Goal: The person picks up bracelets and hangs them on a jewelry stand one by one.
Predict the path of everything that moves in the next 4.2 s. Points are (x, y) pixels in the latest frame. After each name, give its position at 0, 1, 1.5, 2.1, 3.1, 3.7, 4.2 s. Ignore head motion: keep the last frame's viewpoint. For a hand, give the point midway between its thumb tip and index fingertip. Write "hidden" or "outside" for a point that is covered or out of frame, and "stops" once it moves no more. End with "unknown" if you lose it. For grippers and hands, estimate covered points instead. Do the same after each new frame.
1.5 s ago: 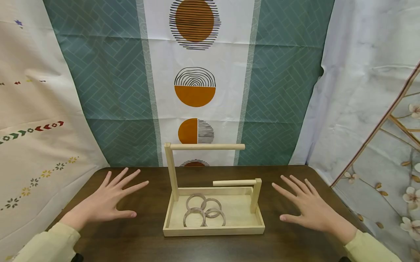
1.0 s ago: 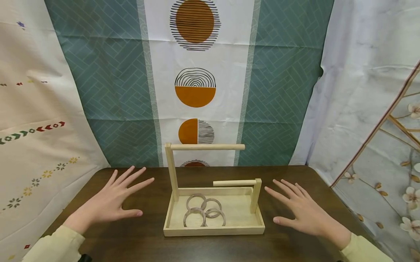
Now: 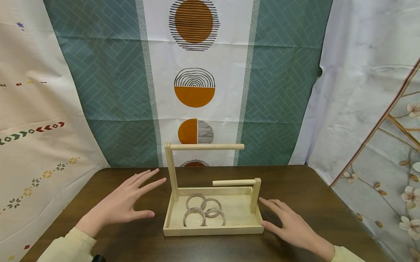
left hand: (158, 198) (170, 201) (178, 204) (185, 208) (190, 211) (198, 218) (197, 223)

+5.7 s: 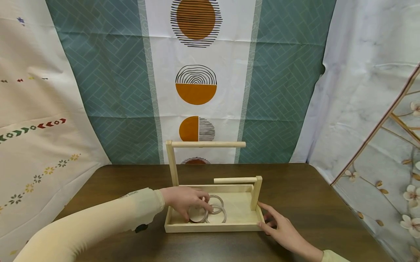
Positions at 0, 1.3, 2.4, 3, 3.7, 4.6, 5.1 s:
pale pinkish-brown bangle bracelet: (198, 213) (200, 202) (200, 184) (200, 178) (211, 177) (227, 176) (236, 177)
left hand: (199, 218) (202, 205) (200, 186) (199, 179) (211, 177) (226, 177) (235, 178)

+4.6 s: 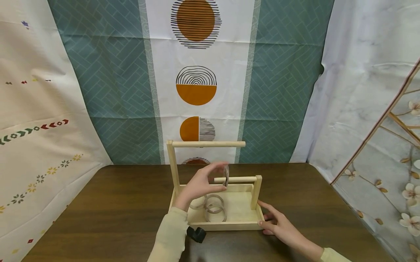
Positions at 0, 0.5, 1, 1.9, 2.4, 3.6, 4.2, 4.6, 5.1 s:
pale pinkish-brown bangle bracelet: (226, 175) (236, 177) (242, 179) (248, 181) stops
left hand: (226, 176) (235, 177) (242, 179) (247, 183) (248, 185) (247, 186) (247, 185) (247, 185) (246, 181)

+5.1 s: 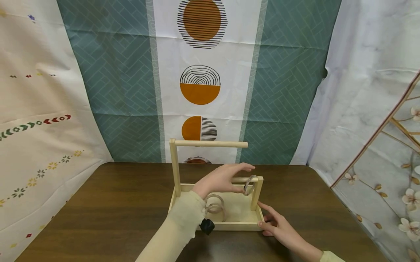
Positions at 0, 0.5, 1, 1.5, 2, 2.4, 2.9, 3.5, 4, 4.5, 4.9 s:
left hand: (248, 181) (238, 178) (229, 172) (221, 173) (214, 177) (210, 183) (204, 193) (201, 199) (198, 202) stops

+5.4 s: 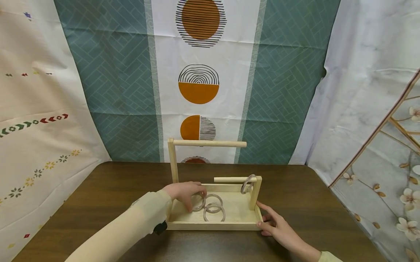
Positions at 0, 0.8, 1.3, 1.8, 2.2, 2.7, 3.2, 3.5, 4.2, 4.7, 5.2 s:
pale pinkish-brown bangle bracelet: (196, 202) (196, 202) (200, 191) (200, 183) (201, 178) (203, 175) (204, 174) (205, 174) (209, 175) (213, 175) (216, 175)
left hand: (196, 205) (197, 205) (200, 194) (201, 186) (201, 180) (203, 177) (204, 177) (205, 176) (209, 177) (212, 177) (216, 178)

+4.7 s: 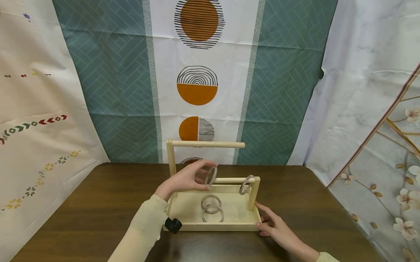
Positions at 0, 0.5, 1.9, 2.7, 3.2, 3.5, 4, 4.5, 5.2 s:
pale pinkish-brown bangle bracelet: (211, 176) (215, 176) (226, 180) (230, 181) (231, 183) stops
left hand: (211, 178) (215, 178) (226, 181) (229, 183) (230, 185) stops

